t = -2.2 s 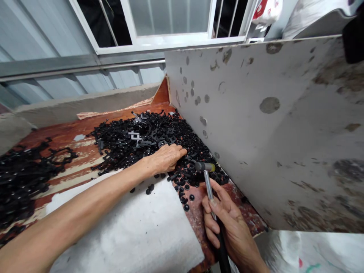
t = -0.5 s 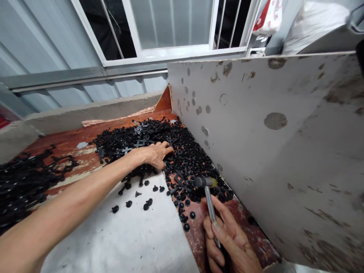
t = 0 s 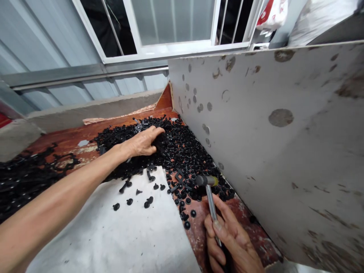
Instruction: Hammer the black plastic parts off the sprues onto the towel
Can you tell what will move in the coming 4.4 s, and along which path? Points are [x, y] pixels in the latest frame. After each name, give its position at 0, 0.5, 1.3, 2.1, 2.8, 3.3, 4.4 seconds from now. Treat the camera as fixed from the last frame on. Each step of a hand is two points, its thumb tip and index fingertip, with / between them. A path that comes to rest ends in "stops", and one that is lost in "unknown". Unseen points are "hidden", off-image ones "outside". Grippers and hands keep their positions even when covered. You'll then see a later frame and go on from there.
small mallet with black handle: [216, 224] [215, 224] [215, 224] [216, 224] [216, 226] [218, 226] [218, 231]
left hand: [152, 146]/[164, 135] [141, 130]/[144, 120] [142, 138]/[146, 137] [154, 154]/[158, 154] [167, 154]/[168, 151] [165, 159]/[170, 157] [161, 154]/[156, 135]

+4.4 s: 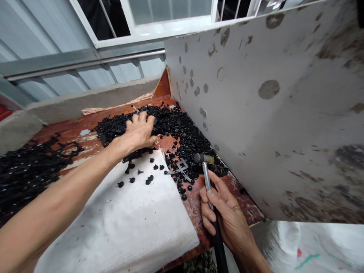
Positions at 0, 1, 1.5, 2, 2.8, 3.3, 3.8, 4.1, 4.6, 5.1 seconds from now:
small mallet with black handle: [210, 197] [211, 201] [218, 239] [207, 206] [205, 215] [209, 210] [208, 208] [213, 207] [216, 206] [220, 204]
black plastic cross-shaped frame: [183, 167] [183, 167] [183, 167] [185, 149] [187, 152] [189, 149] [189, 149] [189, 149] [184, 131] hidden
left hand: [159, 138]/[154, 120] [177, 194]/[176, 154] [171, 171]/[173, 159] [185, 160]/[181, 152] [171, 164]/[178, 163] [171, 166]/[170, 159] [177, 148]/[182, 144] [179, 143]/[190, 141] [182, 132]/[180, 128] [160, 127]/[152, 111]
right hand: [206, 188]/[204, 171] [205, 188]/[204, 172] [217, 245]/[205, 207] [198, 194]/[192, 176] [195, 208]/[185, 183] [198, 198]/[197, 179] [201, 198]/[199, 182] [211, 197]/[207, 179] [213, 195]/[208, 179] [222, 196]/[215, 179]

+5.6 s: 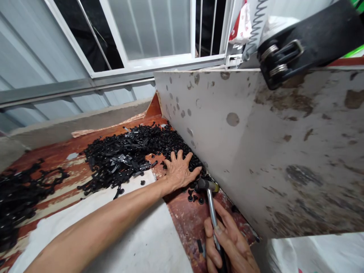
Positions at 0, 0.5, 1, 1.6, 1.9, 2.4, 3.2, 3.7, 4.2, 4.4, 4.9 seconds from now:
small mallet with black handle: [215, 225] [216, 226] [215, 234] [211, 244] [213, 242] [217, 229] [217, 230] [217, 232] [213, 239] [211, 240] [206, 241]
handful of black plastic pins: hidden hidden hidden hidden hidden hidden [185, 157] [184, 153] [140, 195] [133, 213] [121, 220]
left hand: [198, 167]/[191, 154] [189, 160]/[190, 159] [182, 146]/[186, 147] [128, 198]/[133, 196] [148, 190]/[147, 178] [200, 180]/[191, 159] [191, 160]/[192, 156] [183, 155]/[187, 155] [142, 191]/[147, 194] [135, 210]/[141, 208] [110, 242]/[120, 225]
right hand: [213, 221]/[210, 201] [216, 223]/[212, 201] [214, 225]/[212, 202] [204, 236]/[208, 208] [207, 228]/[209, 204] [217, 225]/[213, 202] [216, 226]/[213, 202] [214, 225]/[213, 202] [207, 229]/[210, 205] [204, 230]/[208, 204] [200, 233]/[206, 208]

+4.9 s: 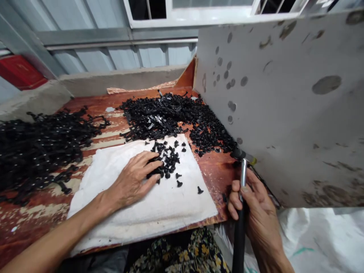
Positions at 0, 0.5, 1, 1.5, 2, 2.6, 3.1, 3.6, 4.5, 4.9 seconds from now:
small mallet with black handle: [242, 191] [244, 194] [245, 195] [241, 195] [234, 192] [234, 189] [237, 188] [237, 188] [239, 188] [237, 214]
black plastic cross-shaped frame: hidden hidden hidden hidden hidden hidden hidden hidden [130, 121] [134, 169]
handful of black plastic pins: [165, 161] [158, 164] [158, 164] [163, 165] [159, 165] [161, 166] stops
left hand: [156, 173]/[162, 165] [196, 181]/[199, 182] [207, 176]/[208, 181] [156, 164]/[161, 165] [146, 172]/[153, 158] [147, 179]/[144, 154] [153, 146]/[159, 139] [151, 144]/[155, 138] [124, 115]/[121, 114] [126, 159]/[118, 159]
right hand: [240, 183]/[243, 170] [244, 181]/[245, 168] [242, 185]/[245, 170] [236, 185]/[242, 171] [227, 183]/[236, 169] [228, 181]/[234, 168] [233, 181]/[237, 168] [233, 181]/[236, 169] [236, 184]/[239, 170] [223, 199]/[221, 198]

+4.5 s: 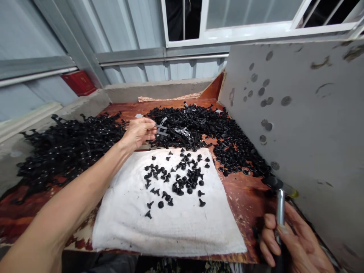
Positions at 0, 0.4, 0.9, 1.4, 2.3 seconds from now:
small mallet with black handle: [280, 226] [281, 261] outside outside [215, 241]
black plastic cross-shaped frame: [161, 130] [165, 180] outside [200, 254] [200, 222]
left hand: [156, 125]/[154, 123] [159, 169]/[151, 167] outside [146, 214]/[154, 189] [165, 191]/[169, 165]
right hand: [277, 221]/[278, 202] [261, 236]/[255, 233] [212, 263]/[206, 257] outside/[205, 248] [196, 230]/[206, 220]

